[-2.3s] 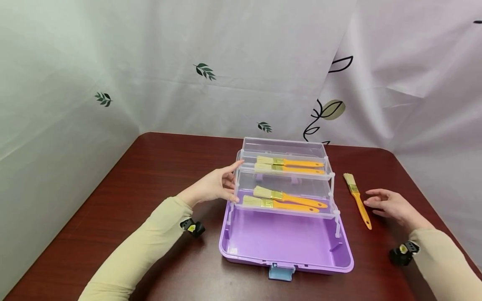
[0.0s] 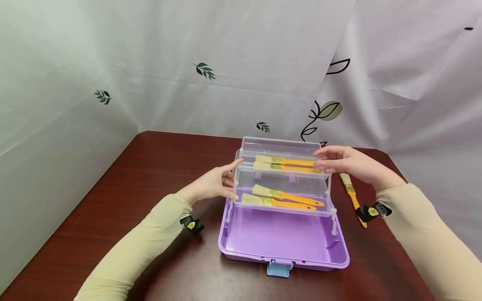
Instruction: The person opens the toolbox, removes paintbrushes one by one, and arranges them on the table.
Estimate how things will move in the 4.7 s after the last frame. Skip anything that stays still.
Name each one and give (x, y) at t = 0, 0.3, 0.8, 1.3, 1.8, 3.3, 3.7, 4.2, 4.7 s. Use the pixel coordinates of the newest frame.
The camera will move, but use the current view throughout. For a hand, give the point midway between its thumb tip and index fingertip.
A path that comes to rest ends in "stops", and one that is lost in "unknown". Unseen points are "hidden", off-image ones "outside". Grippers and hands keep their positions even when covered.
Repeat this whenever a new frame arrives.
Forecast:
paintbrush with orange handle: (287, 168) (287, 168) (287, 168) (287, 168) (287, 168) (288, 168) (289, 167) (289, 163) (291, 154)
right hand: (315, 162) (304, 162) (293, 166) (291, 168) (292, 168) (294, 171) (295, 171) (294, 168) (293, 162)

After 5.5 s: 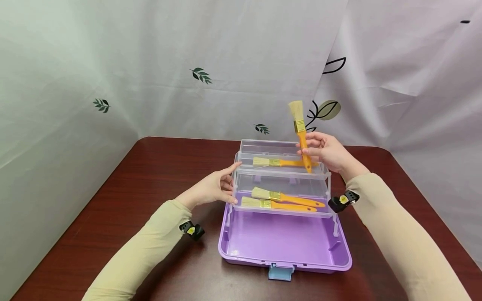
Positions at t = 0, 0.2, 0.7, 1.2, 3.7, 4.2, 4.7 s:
paintbrush with orange handle: (302, 137) (307, 135) (313, 147) (330, 163) (366, 197) (367, 198) (368, 201)
right hand: (299, 144) (303, 141) (309, 152) (328, 167) (371, 202) stops

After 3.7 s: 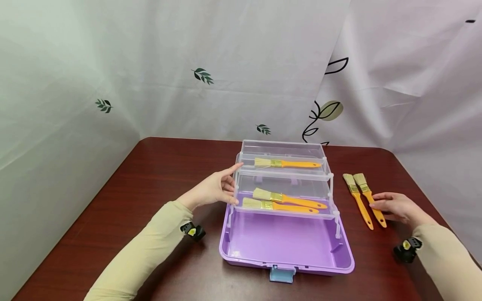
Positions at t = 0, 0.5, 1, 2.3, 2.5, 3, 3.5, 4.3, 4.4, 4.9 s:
right hand: (374, 203) (374, 205) (376, 203) (349, 194) (343, 193) (332, 183) (318, 172) (292, 165) stops

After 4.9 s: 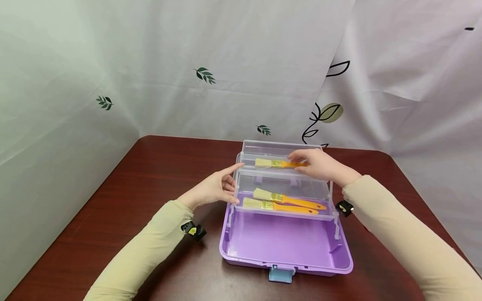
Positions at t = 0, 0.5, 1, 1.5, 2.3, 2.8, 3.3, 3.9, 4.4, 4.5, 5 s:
paintbrush with orange handle: (287, 165) (287, 165) (287, 166) (287, 167) (290, 164) (290, 155) (295, 147) (302, 142) (307, 146) (308, 149) (315, 157)
right hand: (290, 165) (290, 166) (290, 166) (287, 167) (290, 166) (289, 162) (293, 154) (297, 143) (302, 146) (302, 149) (309, 157)

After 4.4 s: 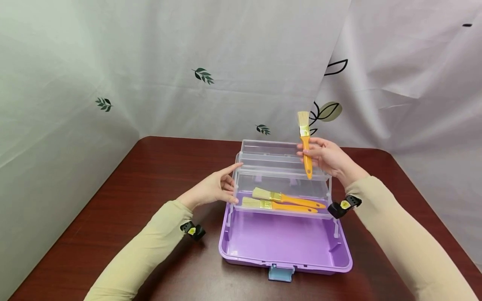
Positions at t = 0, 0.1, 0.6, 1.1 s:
paintbrush with orange handle: (306, 145) (306, 149) (314, 156) (327, 163)
right hand: (300, 145) (301, 148) (308, 156) (323, 164)

